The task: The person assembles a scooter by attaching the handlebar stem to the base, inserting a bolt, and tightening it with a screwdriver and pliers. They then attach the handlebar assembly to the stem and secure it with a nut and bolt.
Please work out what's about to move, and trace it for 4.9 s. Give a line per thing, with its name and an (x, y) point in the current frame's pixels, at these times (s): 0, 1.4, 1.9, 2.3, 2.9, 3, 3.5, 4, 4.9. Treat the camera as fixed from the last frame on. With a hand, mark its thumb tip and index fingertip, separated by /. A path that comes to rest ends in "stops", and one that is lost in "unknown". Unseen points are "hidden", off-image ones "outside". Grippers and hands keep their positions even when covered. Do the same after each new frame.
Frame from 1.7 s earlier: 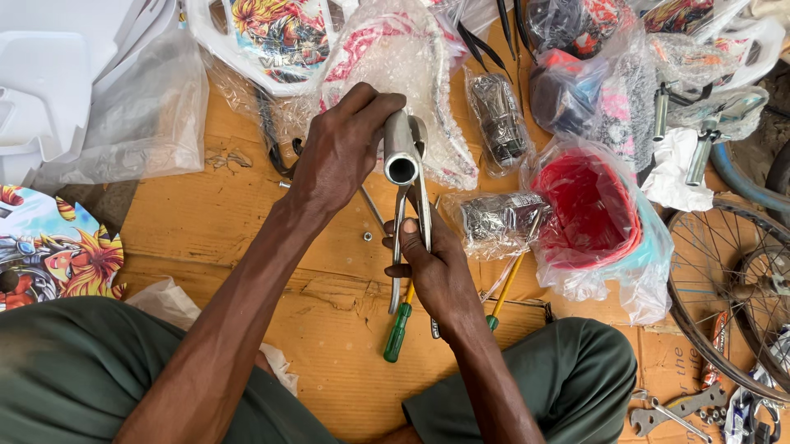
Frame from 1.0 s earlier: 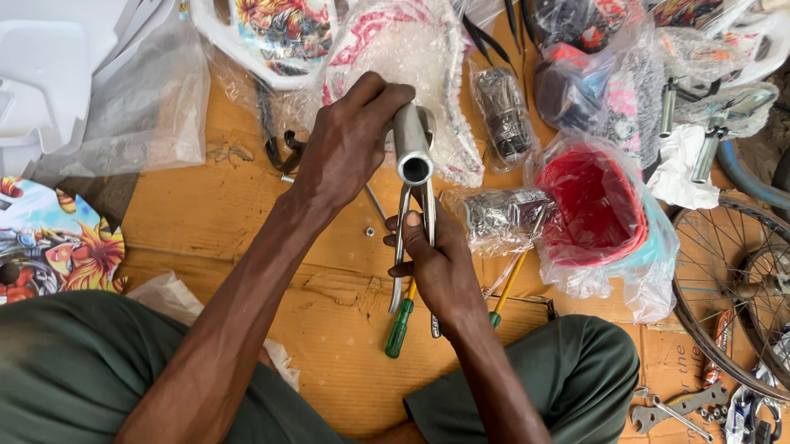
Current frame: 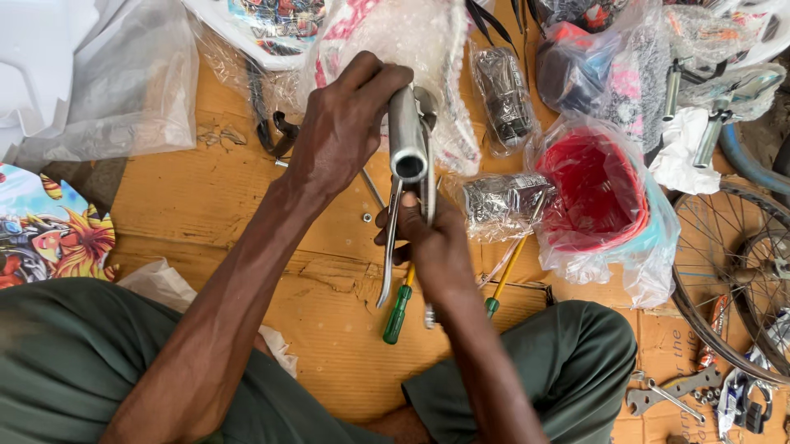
bubble-wrapped seat with metal post: (397, 68) (396, 65) outside (418, 44) outside outside outside (239, 31) (226, 34)
silver slip-joint pliers: (413, 197) (413, 215) (405, 250) (361, 258) stops
white printed backrest with black bracket: (269, 25) (269, 25) (269, 25) (269, 25) (232, 7) (230, 8) outside outside outside
left hand: (383, 100)/(409, 80) (376, 110)/(411, 92) (325, 35)/(343, 12) (426, 99)/(433, 70) (290, 141)/(287, 130) (292, 138)/(284, 128) (293, 129)/(298, 115) (294, 111)/(292, 89) (315, 103)/(291, 87)
right hand: (404, 191)/(389, 200) (412, 194)/(398, 197) (399, 274)/(401, 246) (478, 81)/(473, 75) outside outside outside (300, 48)/(290, 6) (302, 28)/outside

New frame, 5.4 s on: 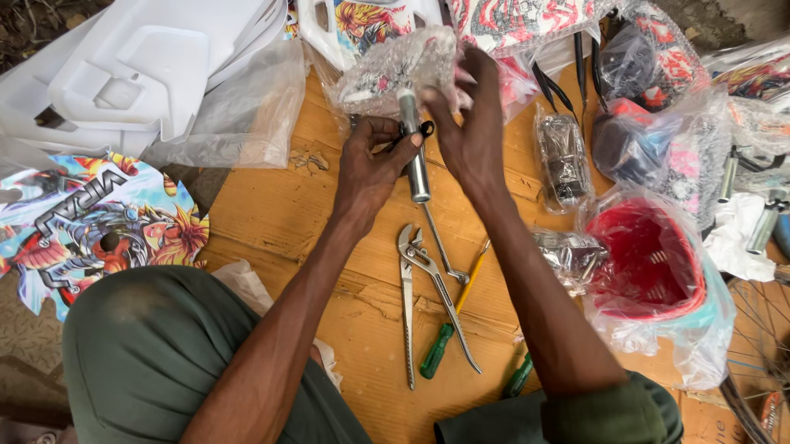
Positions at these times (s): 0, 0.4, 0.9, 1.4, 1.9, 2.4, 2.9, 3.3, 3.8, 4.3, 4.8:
bubble-wrapped seat with metal post: (397, 79) (417, 81) (417, 81) (417, 81) (417, 81) (417, 81) (417, 81) (452, 70) (439, 85) (450, 82) (432, 83)
silver slip-joint pliers: (421, 280) (416, 281) (440, 289) (504, 219) (456, 182) (436, 185) (442, 200) (421, 199) (412, 185) stops
white printed backrest with black bracket: (368, 31) (374, 34) (373, 31) (405, 24) stops
left hand: (421, 136)/(403, 131) (415, 132)/(410, 130) (407, 125)/(404, 131) (479, 173)/(477, 185) (457, 149)/(458, 160) (446, 162)/(453, 161) (413, 99)/(417, 91) (442, 86)/(447, 10) (444, 74)/(429, 43) (454, 73)/(449, 35) (408, 43)/(393, 17)
right hand: (430, 95)/(467, 60) (397, 318)/(429, 258) (424, 284)/(435, 256) (485, 232)/(477, 201) (454, 216)/(449, 219) (437, 233)/(431, 236) (417, 231)/(392, 226) (418, 209)/(381, 194) (419, 189)/(363, 184) (398, 170)/(376, 217) (389, 182)/(356, 183)

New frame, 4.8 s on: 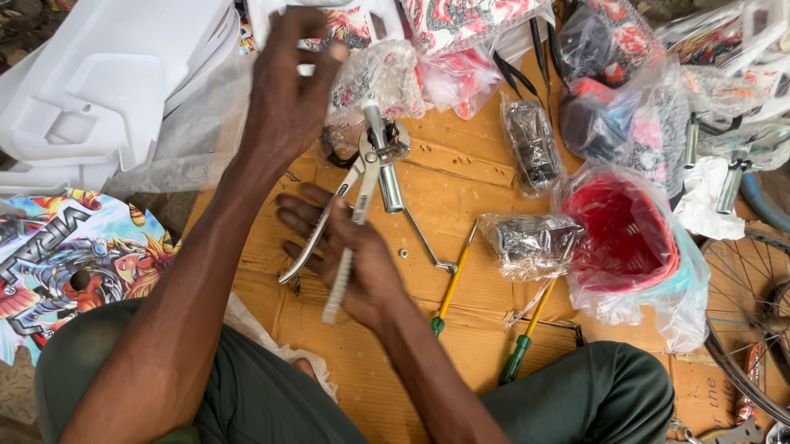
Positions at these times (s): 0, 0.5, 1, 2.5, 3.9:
silver slip-joint pliers: (354, 197) (480, 206) (476, 206) (476, 206) hidden
silver bolt: hidden (340, 207) (347, 134) (387, 131) (388, 133)
small silver nut: (402, 253) (402, 253) hidden hidden (401, 134)
left hand: (341, 54)/(325, 30) (327, 222)/(327, 197) (332, 143)/(335, 137) (376, 133)/(372, 125) (376, 139)/(368, 127)
right hand: (339, 191)/(309, 195) (457, 223)/(475, 193) (412, 247)/(411, 249) (407, 189)/(402, 180) (405, 145)/(406, 129)

